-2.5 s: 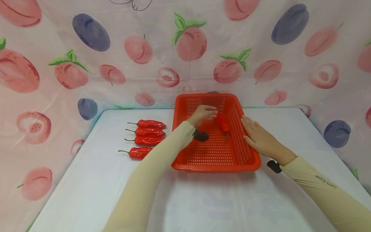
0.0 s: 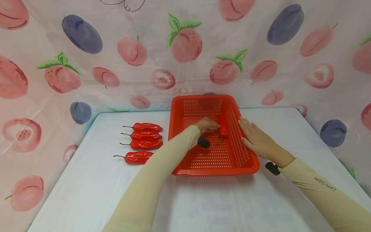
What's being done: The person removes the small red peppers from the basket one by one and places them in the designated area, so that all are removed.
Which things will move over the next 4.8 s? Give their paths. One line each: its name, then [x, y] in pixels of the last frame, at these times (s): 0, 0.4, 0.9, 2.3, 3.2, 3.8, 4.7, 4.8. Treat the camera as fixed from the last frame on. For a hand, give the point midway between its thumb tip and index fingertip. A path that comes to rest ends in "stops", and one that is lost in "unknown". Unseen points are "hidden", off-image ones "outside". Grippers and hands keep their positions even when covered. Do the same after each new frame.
small red pepper: [223, 126] [224, 126] [225, 126] [227, 115] [208, 110] [177, 120] [146, 144] [147, 147]
left hand: [221, 126] [221, 126] [224, 126] [225, 114] [205, 112] [175, 119] [145, 145] [145, 148]

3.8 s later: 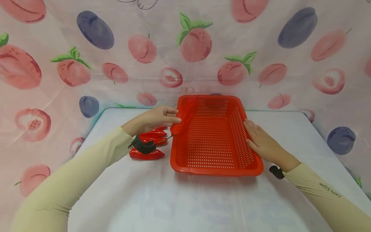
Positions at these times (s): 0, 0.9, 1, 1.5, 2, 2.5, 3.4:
small red pepper: [184, 119] [152, 141] [152, 144] [151, 157] [144, 166] [145, 171] [145, 169]
left hand: [182, 117] [151, 141] [150, 145] [150, 157] [144, 164] [145, 167] [144, 163]

